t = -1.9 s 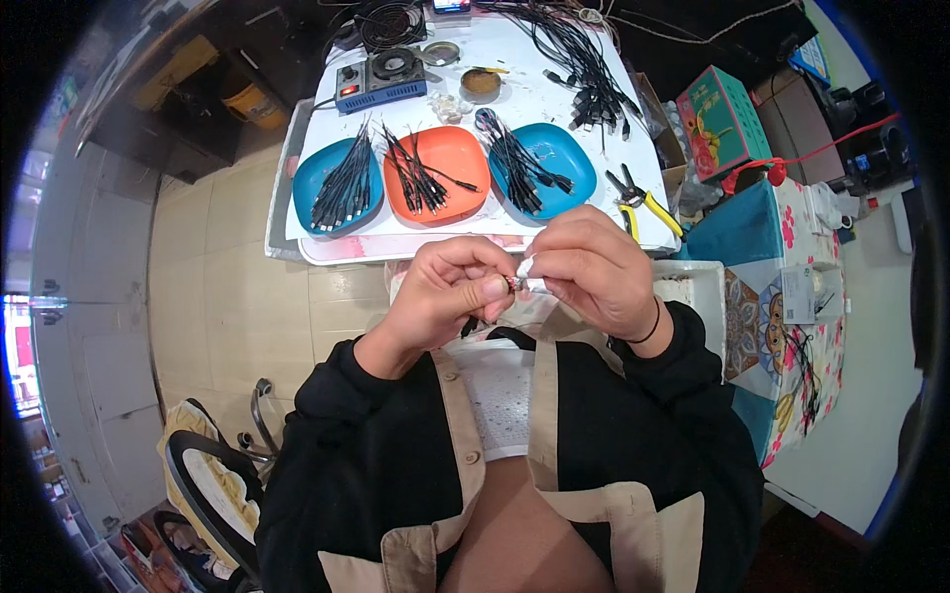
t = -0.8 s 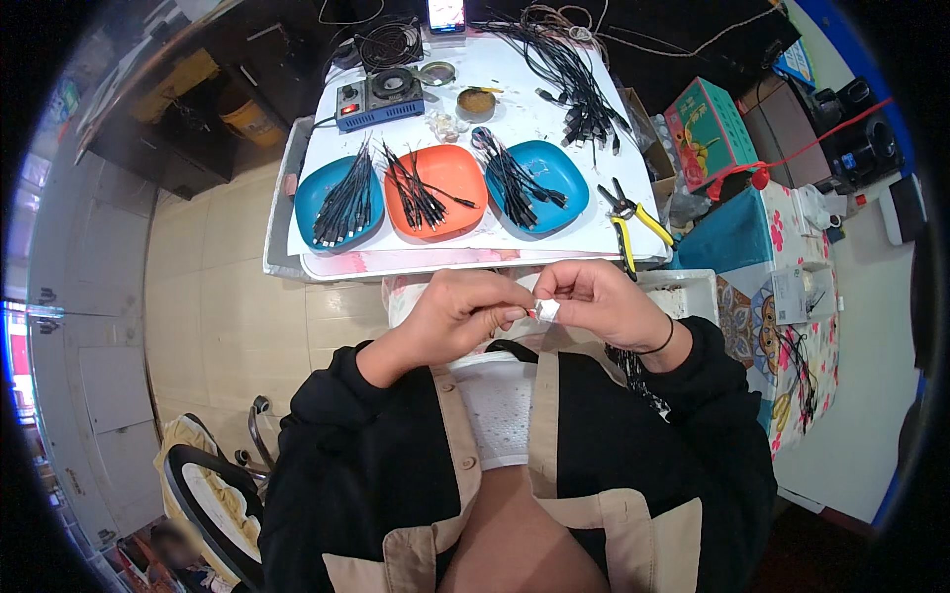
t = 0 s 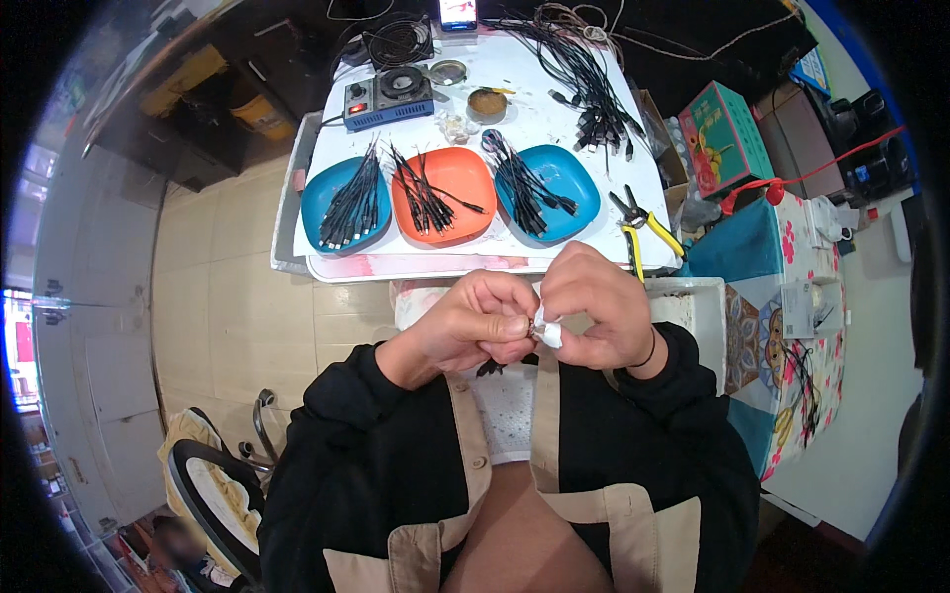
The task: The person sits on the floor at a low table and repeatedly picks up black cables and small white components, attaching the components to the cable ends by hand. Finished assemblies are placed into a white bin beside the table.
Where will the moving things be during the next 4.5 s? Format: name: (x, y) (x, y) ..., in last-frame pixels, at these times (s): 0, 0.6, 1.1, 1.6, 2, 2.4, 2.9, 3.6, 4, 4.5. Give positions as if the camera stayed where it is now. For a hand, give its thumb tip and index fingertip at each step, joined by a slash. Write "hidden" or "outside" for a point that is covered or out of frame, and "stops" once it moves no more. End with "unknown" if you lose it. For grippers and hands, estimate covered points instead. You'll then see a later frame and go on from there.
black multi-plug cable assembly: (525, 328) (499, 306) (450, 248) (394, 236) (394, 238) (388, 235) (371, 267) (365, 266) (377, 254) (531, 262)
left hand: (519, 325)/(535, 320) (506, 307)/(517, 292) (475, 154)/(476, 149) (468, 105)/(471, 101) (464, 104)/(467, 104) (439, 83)/(443, 78) (376, 87)/(375, 86) (376, 85)/(376, 87) (394, 69)/(395, 63) (570, 216)/(575, 193)
right hand: (549, 325)/(546, 312) (535, 305)/(533, 289) (569, 233)/(566, 187) (536, 272)/(524, 254) (535, 270)/(525, 256) (537, 270)/(527, 258) (523, 285)/(514, 271) (534, 279)/(522, 266) (541, 289)/(531, 277) (504, 286)/(498, 247)

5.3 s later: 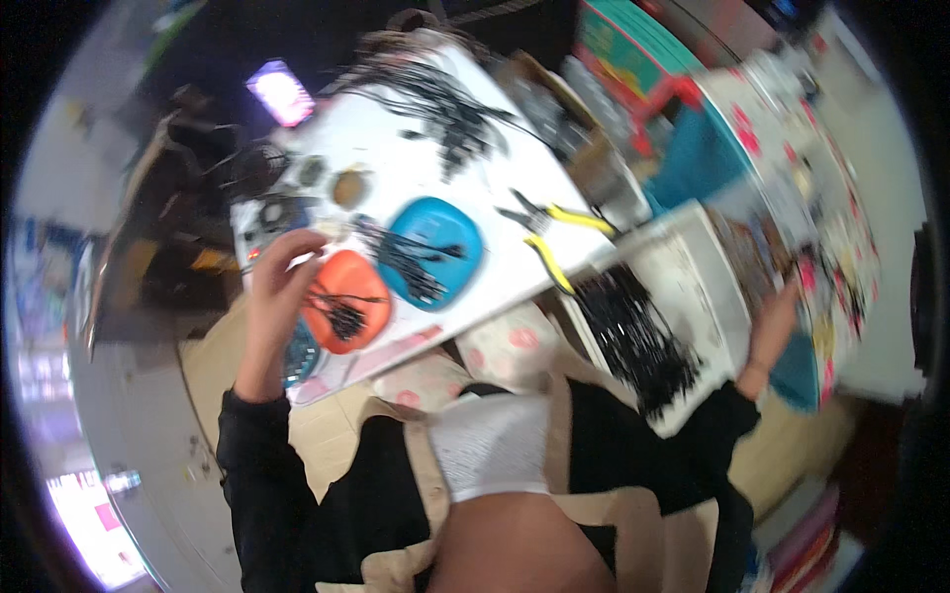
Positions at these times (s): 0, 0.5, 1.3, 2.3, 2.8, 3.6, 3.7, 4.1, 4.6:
left hand: (311, 261)/(318, 243) (245, 115)/(258, 94) (192, 124)/(192, 115) (298, 298)/(294, 299) (296, 294)/(289, 291) (296, 302)/(276, 291) (297, 302)/(276, 292) (297, 306)/(276, 308) (272, 312)/(274, 316)
right hand: (774, 290)/(788, 270) (637, 316)/(643, 315) (656, 311)/(658, 311) (353, 285)/(360, 278) (354, 286)/(364, 279) (365, 296)/(372, 286) (362, 294)/(370, 277) (353, 295)/(364, 280) (351, 284)/(356, 278)

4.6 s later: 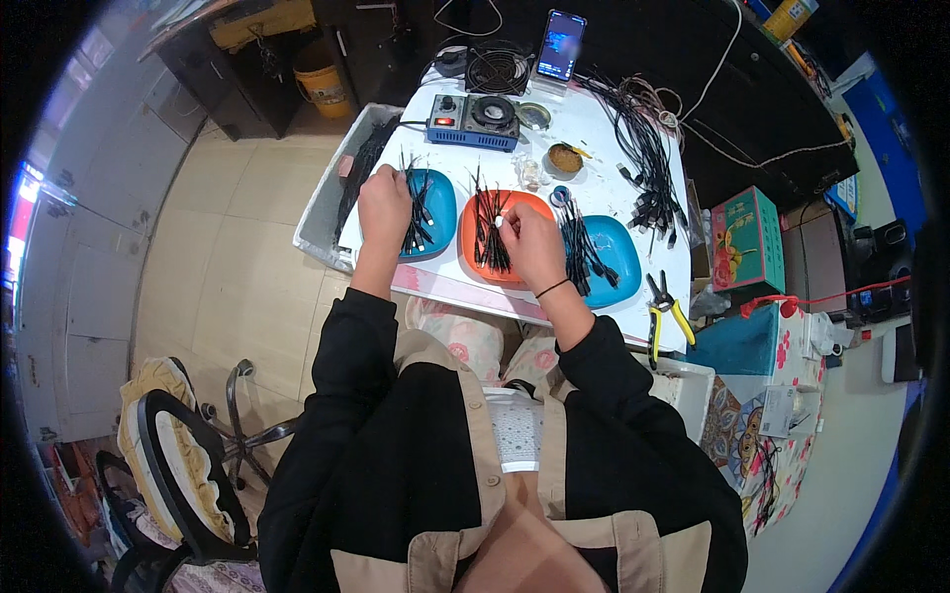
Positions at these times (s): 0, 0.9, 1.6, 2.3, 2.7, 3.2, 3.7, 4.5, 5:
short black cable: (404, 185) (429, 229) (523, 299) (527, 334) (546, 307) (527, 296) (528, 290) (544, 318) (550, 326)
short black cable: (503, 227) (520, 232) (564, 266) (546, 304) (554, 300) (530, 294) (529, 290) hidden hidden
short black cable: hidden hidden hidden hidden hidden (601, 250) (607, 228) (574, 295) (571, 305)
left hand: (401, 176)/(396, 181) (428, 182)/(442, 164) (534, 258)/(548, 249) (535, 294)/(547, 312) (545, 304)/(558, 299) (539, 282)/(550, 283) (540, 263)/(551, 259) (559, 293)/(571, 288) (560, 307)/(572, 311)
right hand: (503, 224)/(511, 224) (526, 218)/(527, 214) (565, 269)/(565, 256) (566, 289)/(563, 277) (577, 287)/(568, 273) (600, 249)/(603, 240) (610, 234)/(616, 232) (585, 292)/(589, 282) (585, 302)/(580, 295)

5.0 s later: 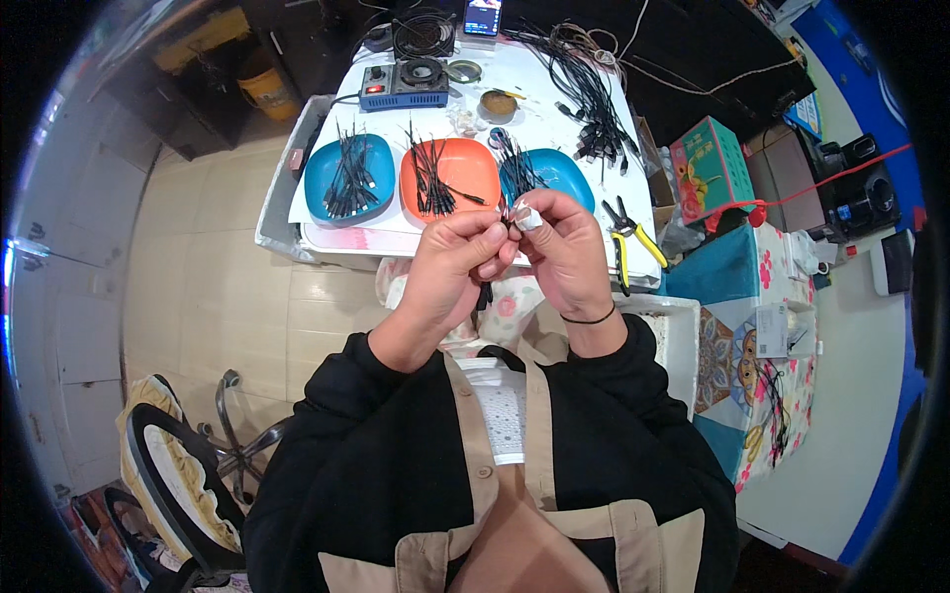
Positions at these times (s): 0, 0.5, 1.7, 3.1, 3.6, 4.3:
short black cable: (493, 249) (506, 249) (505, 193) (549, 285) (551, 303) (539, 298)
short black cable: (511, 224) (515, 249) hidden hidden hidden hidden
left hand: (499, 228)/(514, 230) (504, 253)/(514, 255) (514, 129)/(530, 139) (548, 287)/(556, 295) (547, 302)/(557, 310) (537, 299)/(548, 311)
right hand: (524, 217)/(518, 212) (527, 231)/(510, 226) (496, 319)/(504, 309) (594, 294)/(600, 269) (577, 304)/(577, 280) (570, 302)/(563, 276)

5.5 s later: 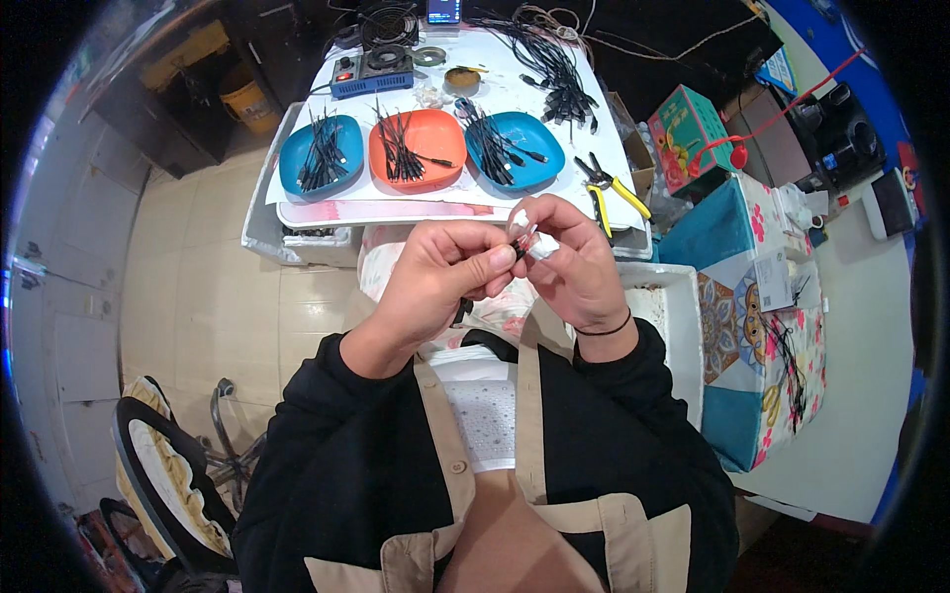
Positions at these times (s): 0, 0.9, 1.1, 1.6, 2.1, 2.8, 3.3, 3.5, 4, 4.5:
short black cable: (514, 252) (520, 256) (523, 247) (510, 242) (499, 248) (403, 254) (478, 254) (482, 263) (484, 265) (480, 279)
left hand: (509, 251)/(522, 264) (515, 260)/(529, 258) (517, 250)/(530, 251) (511, 249)/(518, 250) (496, 255)/(507, 259) (496, 272)/(511, 239) (494, 255)/(498, 242) (498, 265)/(505, 247) (474, 275)/(487, 258) (473, 286)/(486, 278)
right hand: (543, 248)/(525, 219) (538, 239)/(519, 210) (537, 232)/(528, 193) (538, 221)/(537, 232) (557, 252)/(553, 214) (541, 253)/(536, 242) (543, 253)/(538, 229) (542, 254)/(537, 233) (532, 265)/(518, 247) (519, 279)/(511, 262)

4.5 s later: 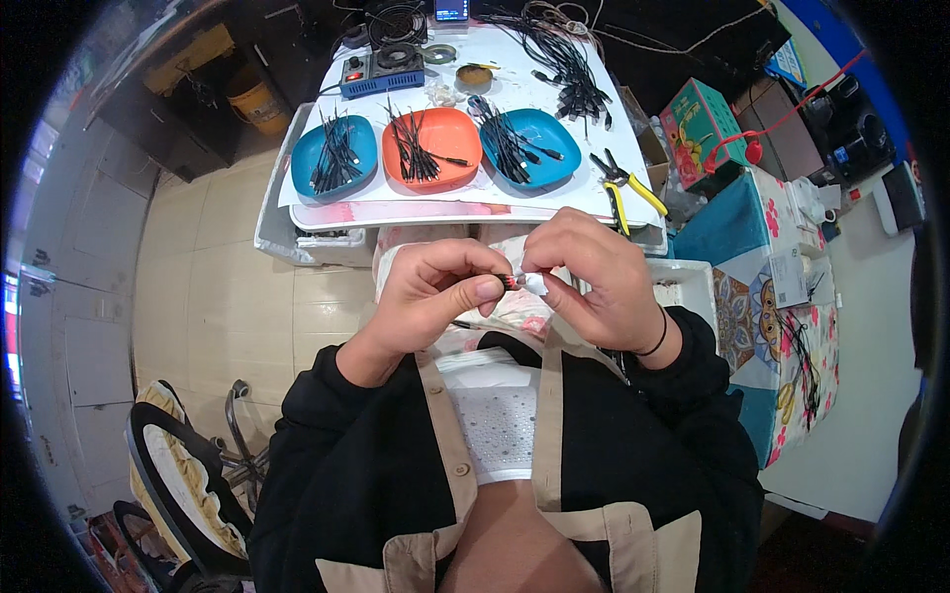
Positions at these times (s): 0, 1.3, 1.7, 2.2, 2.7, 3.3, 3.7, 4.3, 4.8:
short black cable: (502, 282) (515, 290) (520, 277) (508, 198) (505, 134) (384, 186) (378, 191) (376, 187) (345, 209)
left hand: (494, 289)/(507, 280) (502, 296)/(525, 288) (514, 278)/(530, 270) (524, 204)/(536, 195) (517, 141)/(531, 136) (466, 74)/(465, 76) (460, 78)/(459, 79) (454, 74)/(456, 74) (372, 58)/(375, 56)
right hand: (541, 281)/(533, 264) (548, 288)/(534, 288) (558, 271)/(551, 253) (566, 197)/(559, 169) (542, 133)/(544, 131) (524, 178)/(514, 139) (512, 186)/(501, 156) (512, 190)/(504, 180) (503, 209)/(497, 199)

